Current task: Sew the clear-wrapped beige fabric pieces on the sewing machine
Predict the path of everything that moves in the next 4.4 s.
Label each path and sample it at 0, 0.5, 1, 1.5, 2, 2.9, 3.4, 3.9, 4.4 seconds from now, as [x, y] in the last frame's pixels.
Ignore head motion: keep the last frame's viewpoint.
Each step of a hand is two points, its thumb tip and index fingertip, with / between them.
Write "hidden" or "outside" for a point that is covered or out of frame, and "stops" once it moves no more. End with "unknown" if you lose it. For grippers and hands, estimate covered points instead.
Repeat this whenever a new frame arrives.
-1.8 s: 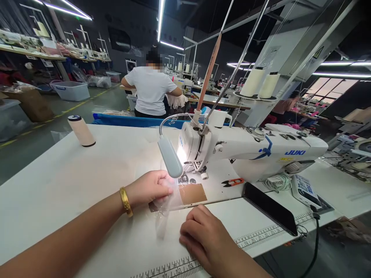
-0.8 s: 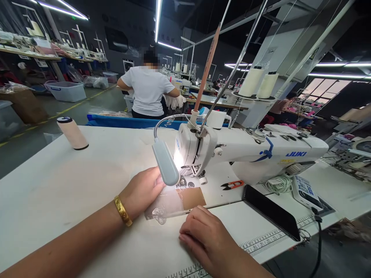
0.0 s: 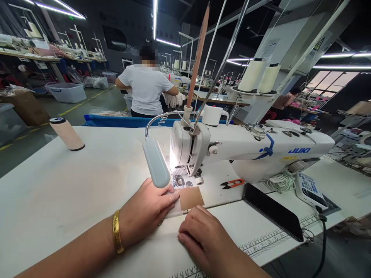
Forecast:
sheer pale beige fabric piece: [169, 212] [169, 213] [171, 211] [170, 207] [170, 205] [171, 205] [171, 204] [172, 200] [171, 196]
left hand: [173, 198]/[181, 201] [173, 198]/[180, 200] [172, 198]/[173, 206] [167, 194]/[169, 195] [166, 193]/[169, 195] [166, 203]/[167, 207] [168, 202]/[170, 207] [168, 199]/[171, 207] [166, 201]/[162, 216]
right hand: [183, 231]/[183, 241] [181, 237]/[182, 246] [186, 208]/[178, 209] [185, 204]/[175, 205] [184, 204]/[180, 211] [183, 203]/[174, 201] [183, 205]/[180, 212] [184, 204]/[175, 206] [185, 206]/[175, 209]

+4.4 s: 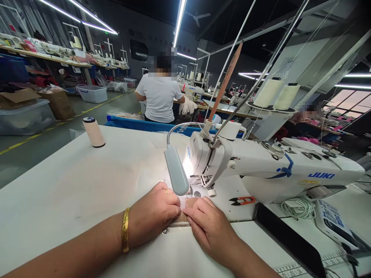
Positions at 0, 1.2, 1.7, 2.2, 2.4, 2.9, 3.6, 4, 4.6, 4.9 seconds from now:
sheer pale beige fabric piece: [180, 202] [174, 184] hidden hidden hidden hidden hidden hidden hidden hidden
sheer pale beige fabric piece: hidden hidden hidden hidden hidden [119, 210] [166, 235] [174, 227] [174, 231] [183, 231]
left hand: [176, 207]/[170, 221] [178, 191]/[178, 201] unknown
right hand: [193, 215]/[183, 217] [199, 204]/[192, 191] [196, 207]/[190, 204] [194, 213]/[188, 213] [193, 213]/[187, 213] [194, 212]/[187, 214] [190, 220]/[185, 218] [190, 218]/[186, 219] [193, 215]/[192, 221] [198, 210]/[193, 203]

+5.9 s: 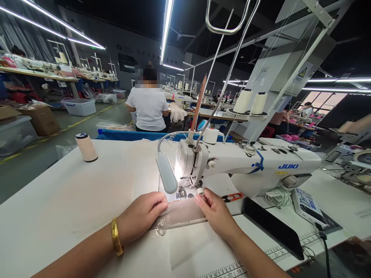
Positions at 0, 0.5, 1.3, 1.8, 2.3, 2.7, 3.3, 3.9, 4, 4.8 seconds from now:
sheer pale beige fabric piece: [183, 225] [188, 240] [178, 216] [167, 217] [169, 214] [172, 218] [173, 220] [175, 217] stops
left hand: [168, 201]/[157, 213] [193, 253]/[190, 254] [177, 201]/[165, 218] unknown
right hand: [196, 195]/[202, 206] [200, 241]/[179, 212] [189, 221]/[187, 218] [183, 239]/[183, 241] [181, 239]/[183, 244] [181, 245]/[184, 250] [182, 244]/[179, 243] [186, 218]/[183, 224] stops

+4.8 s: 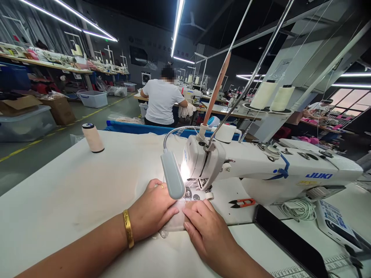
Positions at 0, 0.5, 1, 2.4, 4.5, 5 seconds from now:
sheer pale beige fabric piece: [178, 217] [179, 216] [179, 214] [180, 204] hidden hidden
left hand: [174, 204]/[180, 202] [175, 209]/[174, 219] [176, 208]/[177, 215] [171, 207]/[171, 220] [104, 199]/[106, 202] unknown
right hand: [190, 221]/[187, 226] [191, 220]/[185, 223] [191, 219]/[186, 223] [192, 217]/[181, 213] [192, 214]/[186, 215] [191, 216]/[186, 222]

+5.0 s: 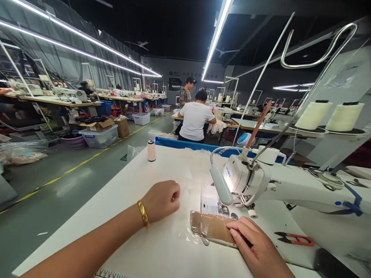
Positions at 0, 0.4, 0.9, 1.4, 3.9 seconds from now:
sheer pale beige fabric piece: hidden [218, 240] [223, 235] [222, 232] [211, 219]
right hand: [232, 227]/[226, 232] [232, 229]/[224, 218] [240, 220]/[238, 226] [238, 228]/[240, 231] [228, 255]/[226, 260]

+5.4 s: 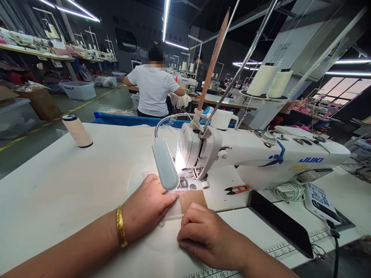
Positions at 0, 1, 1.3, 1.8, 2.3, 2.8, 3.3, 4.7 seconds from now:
sheer pale beige fabric piece: [172, 210] [173, 213] [175, 215] [175, 212] [175, 211] [174, 208] [173, 208] [175, 198]
left hand: [171, 196]/[173, 203] [173, 199]/[180, 204] [175, 200]/[178, 206] [176, 195]/[177, 203] [173, 196]/[176, 197] [171, 194]/[174, 194] [171, 194]/[173, 195] [171, 198]/[172, 208]
right hand: [181, 242]/[180, 248] [183, 241]/[182, 248] [189, 219]/[182, 222] [189, 213]/[179, 214] [188, 210]/[181, 214] [187, 209]/[184, 217] [188, 210]/[184, 218] [187, 207]/[181, 213]

